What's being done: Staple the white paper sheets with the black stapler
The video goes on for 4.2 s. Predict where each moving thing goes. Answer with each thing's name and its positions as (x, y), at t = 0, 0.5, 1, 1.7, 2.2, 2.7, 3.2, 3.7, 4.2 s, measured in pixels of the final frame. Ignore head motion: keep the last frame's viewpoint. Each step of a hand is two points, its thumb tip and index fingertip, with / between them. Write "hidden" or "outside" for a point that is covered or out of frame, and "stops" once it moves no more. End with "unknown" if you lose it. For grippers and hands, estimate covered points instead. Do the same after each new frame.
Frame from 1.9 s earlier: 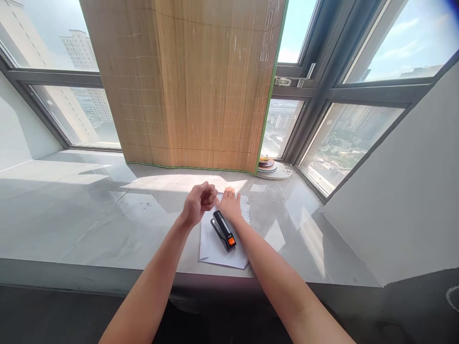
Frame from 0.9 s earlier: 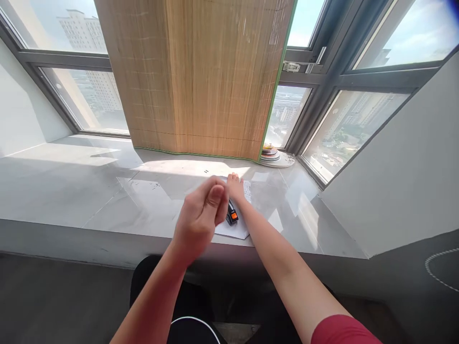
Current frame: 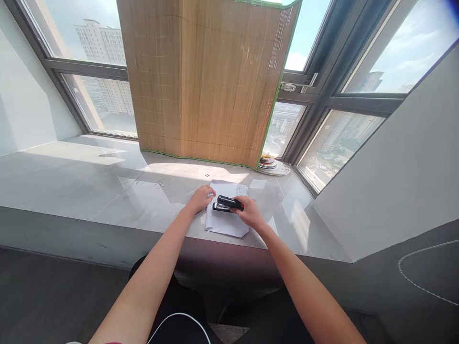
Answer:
black stapler with orange button: (227, 204) (264, 206) (261, 212) (258, 212) (258, 213) (265, 210) (238, 201) stops
left hand: (212, 196)/(216, 197) (211, 197)/(215, 197) (211, 198)/(215, 198) (210, 198)/(214, 198) (209, 198)/(214, 198) (211, 199)/(215, 199) (220, 207)/(220, 198) (217, 209)/(221, 200) (207, 189)/(212, 187)
right hand: (233, 209)/(230, 203) (270, 209)/(265, 200) (266, 215)/(260, 202) (264, 217)/(254, 204) (264, 218)/(253, 205) (271, 214)/(268, 201) (240, 205)/(241, 201) (251, 200)/(245, 202) (239, 202)/(238, 198)

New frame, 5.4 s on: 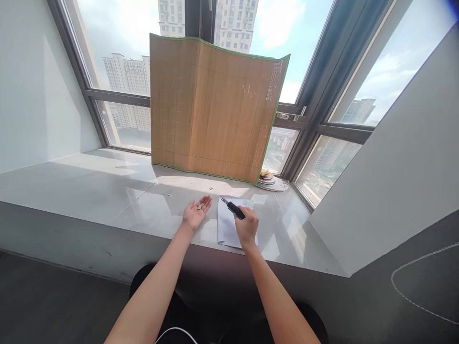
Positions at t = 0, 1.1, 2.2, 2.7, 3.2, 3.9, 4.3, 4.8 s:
small strip of staples: (211, 188) (211, 188) hidden hidden hidden (223, 212) stops
small strip of staples: (199, 206) (262, 198) (265, 201) stops
left hand: (196, 200)/(205, 195) (185, 199)/(188, 198) (214, 191)/(214, 190) (211, 209)/(213, 211) (216, 207)/(216, 210) (224, 214)/(224, 211) stops
right hand: (238, 213)/(235, 208) (258, 197)/(257, 198) (270, 216)/(269, 217) (265, 211)/(263, 215) (238, 221)/(238, 213) stops

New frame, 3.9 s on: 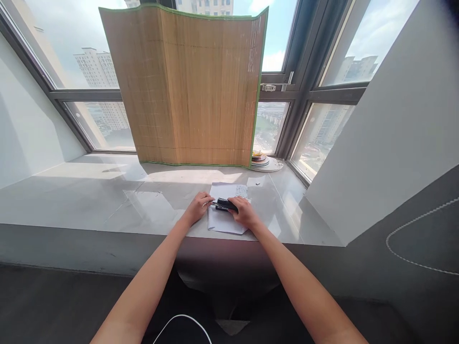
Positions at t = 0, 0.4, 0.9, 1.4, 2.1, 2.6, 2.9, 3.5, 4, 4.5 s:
black stapler with orange button: (226, 205) (226, 205) (227, 205) (232, 204) (246, 200) (261, 210) (260, 207) stops
left hand: (214, 204)/(214, 201) (214, 205)/(214, 201) (212, 203)/(216, 203) (214, 205)/(215, 199) (214, 206)/(212, 201) (242, 218)/(241, 206) (246, 224)/(249, 212) (248, 225)/(252, 214) stops
right hand: (230, 209)/(226, 202) (230, 209)/(227, 202) (231, 209)/(227, 201) (233, 207)/(231, 199) (247, 204)/(246, 196) (260, 213)/(257, 204) (262, 209)/(255, 198) (262, 207)/(253, 198) (263, 209)/(252, 199) (262, 213)/(249, 203)

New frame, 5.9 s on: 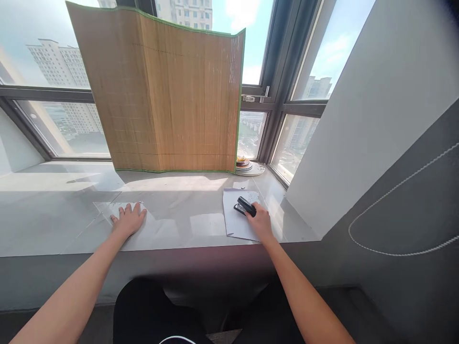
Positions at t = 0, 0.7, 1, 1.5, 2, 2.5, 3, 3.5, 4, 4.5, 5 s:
black stapler with orange button: (245, 207) (248, 208) (248, 208) (248, 208) (249, 211) (249, 211) (249, 211) (249, 211) (233, 211) (218, 210) (218, 209)
white paper sheets: (242, 215) (242, 217) (242, 217) (242, 217) (242, 217) (243, 217) (208, 218) (178, 219) (194, 218) (213, 217) (215, 217)
right hand: (246, 212)/(248, 209) (247, 213)/(253, 211) (246, 213)/(253, 211) (247, 210)/(253, 208) (251, 191)/(249, 188) (244, 194)/(240, 188) (209, 194)/(208, 188) (183, 191)/(181, 185) unknown

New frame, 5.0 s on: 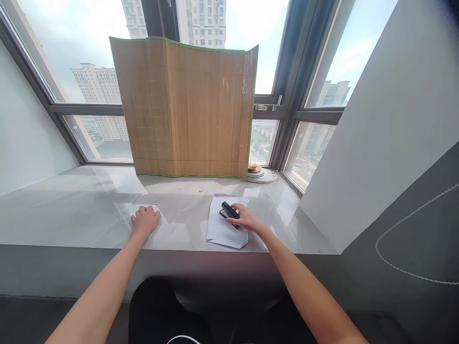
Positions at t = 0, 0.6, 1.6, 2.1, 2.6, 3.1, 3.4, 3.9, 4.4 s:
black stapler with orange button: (229, 214) (230, 213) (230, 216) (229, 215) (227, 216) (219, 223) (227, 214) stops
small strip of staples: hidden hidden hidden hidden hidden hidden (202, 219) (218, 211) (254, 200)
left hand: (157, 211)/(153, 213) (195, 215)/(197, 210) (217, 226)/(213, 210) (217, 226)/(212, 210) (200, 211)/(201, 206) (200, 216)/(204, 209) (202, 215)/(205, 214) (220, 215)/(217, 212) (192, 200)/(216, 200)
right hand: (228, 216)/(229, 210) (233, 222)/(234, 217) (244, 210)/(238, 210) (243, 211)/(237, 211) (230, 218)/(228, 212) (224, 231)/(215, 230) (232, 219)/(228, 214) (225, 215)/(224, 211) (251, 199)/(251, 202)

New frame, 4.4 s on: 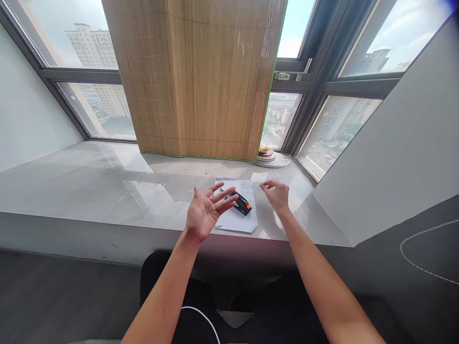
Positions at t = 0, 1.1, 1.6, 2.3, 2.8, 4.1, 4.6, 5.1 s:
small strip of staples: (206, 173) hidden hidden (216, 188) (223, 193) hidden hidden hidden
left hand: (198, 184)/(223, 184) (208, 175)/(211, 168) (204, 185)/(210, 183) (208, 193)/(219, 190) (221, 194)/(224, 192) (221, 194)/(226, 194) (220, 195)/(225, 197) (224, 197)/(228, 196)
right hand: (260, 185)/(260, 188) (271, 192)/(268, 191) (272, 192)/(268, 192) (239, 206)/(238, 198) (239, 210)/(236, 196) (240, 210)/(236, 196) (240, 209)/(236, 197) (240, 204)/(236, 198)

